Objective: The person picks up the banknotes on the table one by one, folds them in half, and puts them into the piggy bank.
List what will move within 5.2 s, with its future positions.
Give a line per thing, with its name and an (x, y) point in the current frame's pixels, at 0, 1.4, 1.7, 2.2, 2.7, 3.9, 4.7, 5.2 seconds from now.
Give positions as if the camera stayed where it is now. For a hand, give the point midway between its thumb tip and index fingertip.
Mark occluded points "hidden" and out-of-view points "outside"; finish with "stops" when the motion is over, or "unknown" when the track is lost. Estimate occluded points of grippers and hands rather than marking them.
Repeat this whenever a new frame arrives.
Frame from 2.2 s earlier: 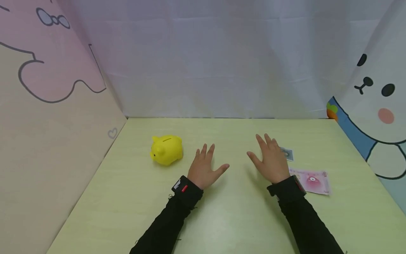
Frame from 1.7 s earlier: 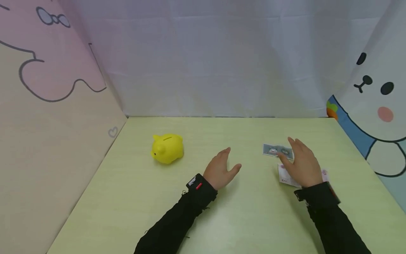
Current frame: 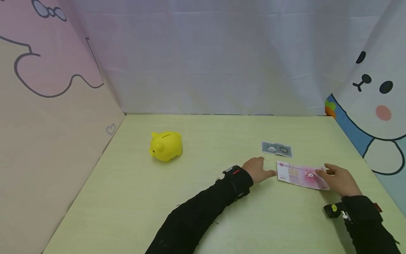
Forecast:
pink banknote: (302, 176) (296, 177) (296, 176) (294, 172) (284, 164) (249, 149) (228, 144) (227, 143)
left hand: (269, 166) (271, 170) (270, 170) (268, 170) (260, 161) (226, 147) (206, 145) (205, 142)
right hand: (322, 167) (315, 172) (315, 171) (313, 168) (301, 164) (268, 145) (247, 140) (246, 141)

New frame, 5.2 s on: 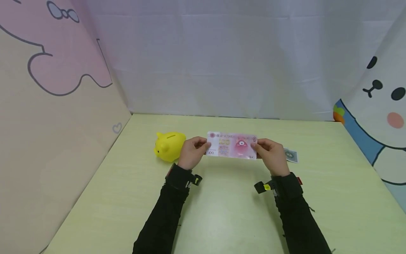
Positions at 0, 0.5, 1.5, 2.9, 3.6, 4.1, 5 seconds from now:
left hand: (210, 144) (211, 143) (213, 141) (225, 143) (230, 149) stops
right hand: (251, 144) (253, 143) (254, 143) (247, 145) (243, 147) (243, 145) (240, 149)

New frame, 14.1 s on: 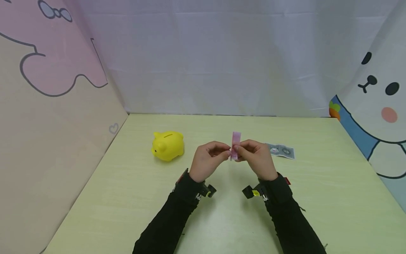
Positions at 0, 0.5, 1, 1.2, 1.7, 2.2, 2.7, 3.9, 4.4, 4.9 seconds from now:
left hand: (230, 150) (232, 152) (233, 153) (233, 153) (234, 154) (235, 157) (235, 158) (237, 160) (235, 158) (234, 157)

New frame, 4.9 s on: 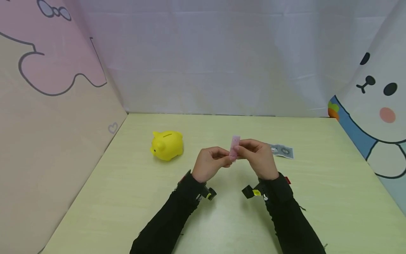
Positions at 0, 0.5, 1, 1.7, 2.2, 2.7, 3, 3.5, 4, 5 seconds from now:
yellow piggy bank: (167, 145) (167, 145) (167, 145) (167, 145) (168, 146) (172, 146) (179, 147) (189, 150) (201, 153) (216, 159)
left hand: (233, 157) (219, 148) (183, 133) (155, 134) (161, 139) (166, 140) (173, 142) (183, 144) (195, 148) (212, 153)

